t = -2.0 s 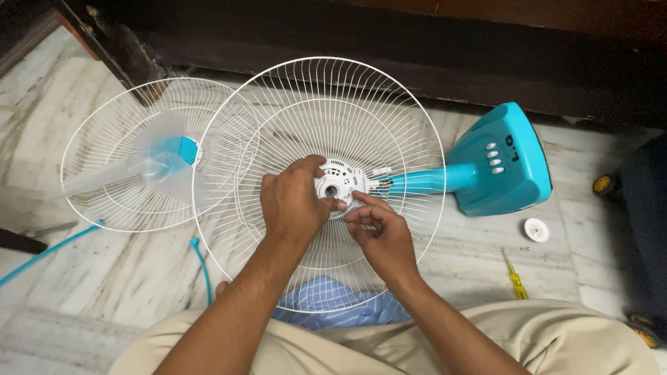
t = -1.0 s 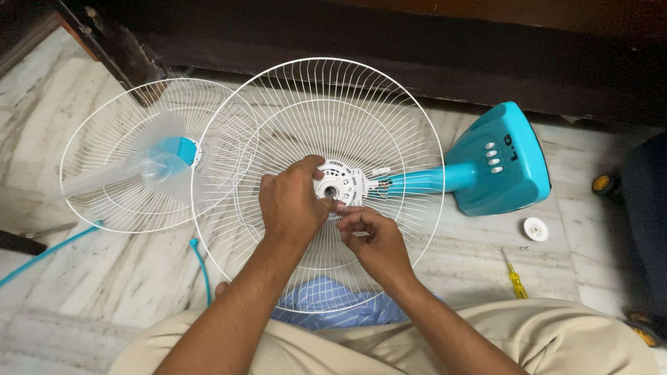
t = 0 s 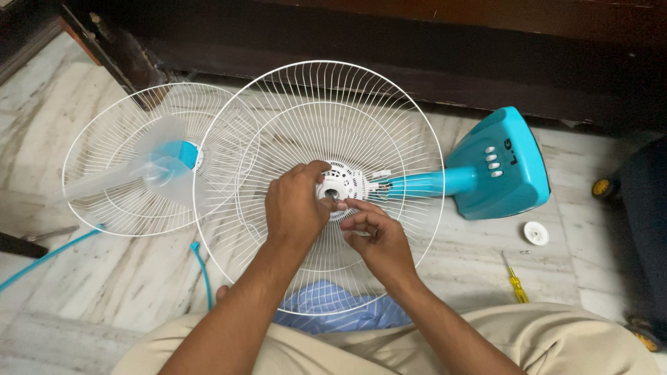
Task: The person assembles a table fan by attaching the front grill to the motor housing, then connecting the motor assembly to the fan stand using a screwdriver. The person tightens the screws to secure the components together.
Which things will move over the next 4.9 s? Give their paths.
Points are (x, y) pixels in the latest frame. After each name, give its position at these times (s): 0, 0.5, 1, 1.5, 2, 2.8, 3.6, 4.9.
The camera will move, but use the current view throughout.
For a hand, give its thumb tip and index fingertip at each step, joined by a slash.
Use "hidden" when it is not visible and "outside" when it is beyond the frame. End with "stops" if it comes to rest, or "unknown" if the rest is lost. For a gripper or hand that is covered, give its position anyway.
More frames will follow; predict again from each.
white plastic lock ring: (330, 193) (329, 175) (331, 166) (328, 168) (327, 171) (330, 154) (393, 182) (391, 186)
white wire rear fan grill: (321, 187) (319, 176) (321, 171) (320, 173) (321, 191) (326, 184) stops
left hand: (342, 206)/(327, 171) (336, 177)/(323, 161) (326, 165)/(325, 151) (336, 166)/(335, 166) (337, 168)/(332, 166) (328, 158)/(322, 136) (373, 172)/(379, 156) (389, 190)/(388, 170)
right hand: (346, 237)/(341, 226) (382, 211)/(380, 200) (406, 207)/(409, 196) (413, 203)/(438, 183) (420, 194)/(444, 174) (416, 189)/(428, 164) (405, 183)/(406, 171) (400, 192)/(405, 172)

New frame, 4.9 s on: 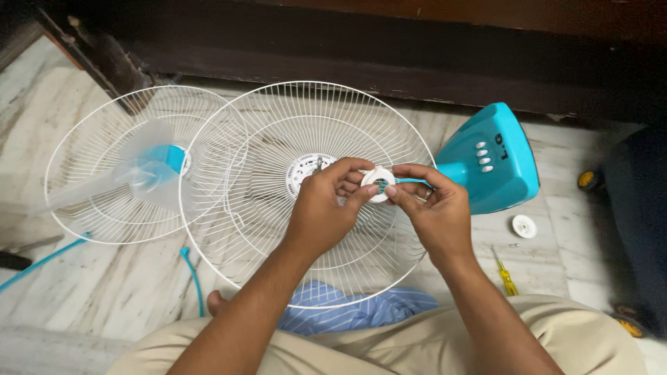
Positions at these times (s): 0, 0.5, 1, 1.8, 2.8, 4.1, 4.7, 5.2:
white plastic lock ring: (378, 184) (477, 183) (522, 224) (477, 236) stops
white wire rear fan grill: (311, 183) (311, 183) (311, 183) (311, 183) (315, 188) (269, 134) (117, 116) (132, 154)
left hand: (376, 189)/(375, 168) (474, 211)/(477, 176) (503, 277)/(497, 250) (447, 230)/(450, 196) (235, 148)/(217, 133) (83, 150)/(115, 148) outside/(17, 216) (47, 226)/(47, 230)
right hand: (388, 191)/(393, 170) (488, 188)/(489, 167) (529, 224)/(531, 220) (580, 181)/(580, 178) (436, 183)/(423, 196) (458, 161)/(420, 150) (442, 165)/(412, 164) (426, 170)/(400, 171)

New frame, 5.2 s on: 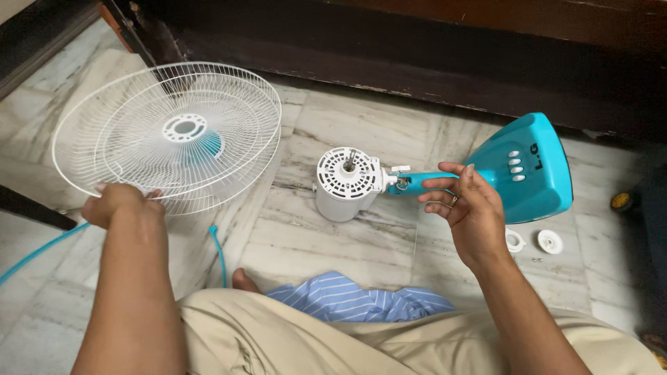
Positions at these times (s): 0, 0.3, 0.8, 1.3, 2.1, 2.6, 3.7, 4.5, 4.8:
white wire rear fan grill: (181, 128) (185, 137) (201, 132) stops
teal fan stand with white motor: (432, 181) (432, 181) (432, 181) (432, 181) (455, 181) (427, 193) (430, 216) stops
left hand: (101, 188)/(99, 193) (125, 190)/(110, 203) (210, 144)/(156, 154) (325, 154)/(295, 130) (365, 198)/(340, 154) (332, 181)/(313, 134) (304, 152)/(314, 182) (307, 161)/(307, 184) (307, 159)/(309, 181)
right hand: (471, 167)/(441, 167) (460, 171)/(433, 171) (442, 174)/(419, 176) (451, 175)/(432, 177) (521, 181)/(561, 171) (487, 191)/(530, 176) (534, 176)/(492, 212) (491, 204)/(475, 201) (485, 220)/(477, 217)

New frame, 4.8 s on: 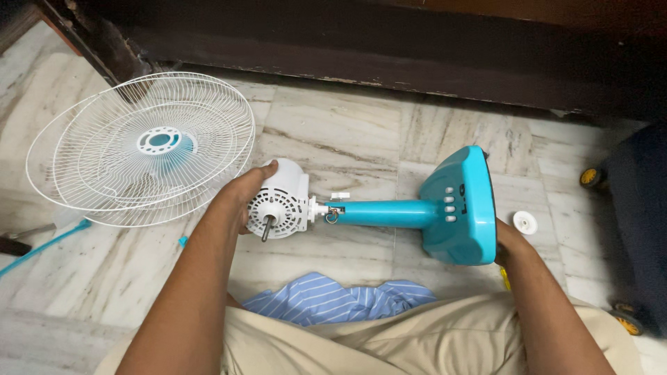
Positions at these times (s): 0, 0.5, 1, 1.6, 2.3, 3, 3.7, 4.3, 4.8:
teal fan stand with white motor: (396, 214) (396, 213) (397, 216) (394, 179) (396, 183) (400, 186) (414, 180) (417, 175) (420, 179)
white wing knob: (341, 196) (341, 196) (341, 196) (341, 196) (341, 196) (341, 196) (340, 185) (344, 178) (342, 178)
left hand: (275, 163)/(281, 184) (277, 164)/(282, 179) (286, 166)/(288, 189) (291, 174)/(283, 189) (299, 185)/(284, 199) (308, 198)/(273, 186) (351, 210)/(348, 192) (356, 227)/(343, 190) (350, 222)/(345, 188)
right hand: (460, 209)/(453, 206) (484, 152)/(534, 112) (450, 195)/(473, 140) (458, 181)/(489, 153) (449, 200)/(476, 167) (454, 190)/(485, 153) (362, 203)/(362, 183) (357, 195)/(356, 187) (358, 194)/(359, 187)

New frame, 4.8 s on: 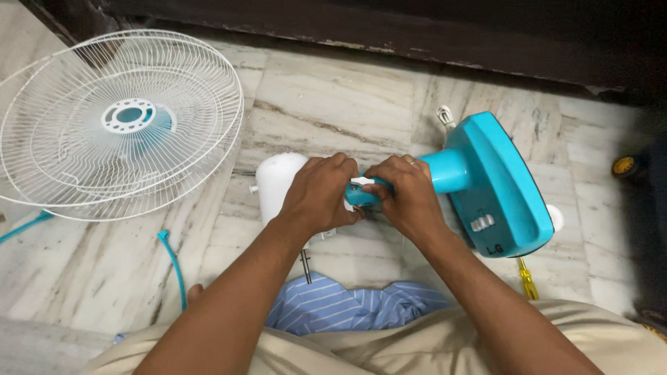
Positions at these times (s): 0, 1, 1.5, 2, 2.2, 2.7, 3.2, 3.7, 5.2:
left hand: (356, 217)/(351, 179) (359, 220)/(362, 165) (361, 218)/(362, 167) (359, 220)/(361, 164) (359, 220)/(360, 173) (357, 224)/(349, 197) (357, 223)/(348, 194) (360, 220)/(353, 173) (357, 221)/(347, 180)
right hand: (366, 186)/(366, 179) (357, 198)/(372, 175) (357, 198)/(364, 172) (363, 197)/(365, 169) (373, 191)/(366, 170) (381, 192)/(369, 162) (368, 192)/(369, 162) (359, 202)/(362, 164) (365, 197)/(367, 160)

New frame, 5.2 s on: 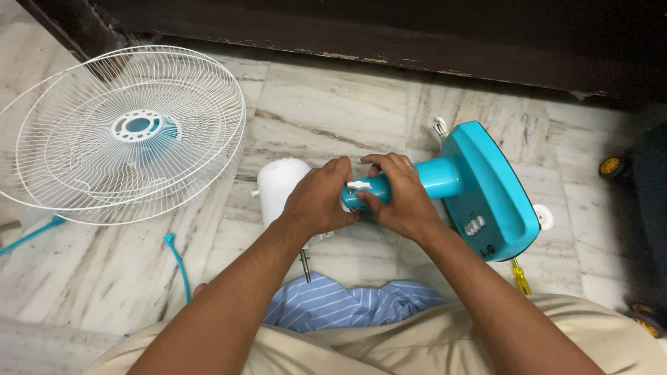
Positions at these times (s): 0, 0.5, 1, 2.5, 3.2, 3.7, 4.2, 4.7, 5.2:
left hand: (355, 221)/(345, 181) (355, 220)/(348, 178) (356, 222)/(348, 182) (353, 217)/(352, 172) (353, 222)/(346, 177) (351, 222)/(342, 201) (355, 221)/(349, 174) (351, 222)/(343, 189) (354, 220)/(343, 195)
right hand: (363, 198)/(364, 162) (369, 199)/(360, 163) (366, 189)/(370, 160) (349, 208)/(360, 161) (357, 199)/(356, 162) (377, 194)/(363, 161) (363, 192)/(356, 164) (380, 193)/(365, 160) (358, 196)/(354, 163)

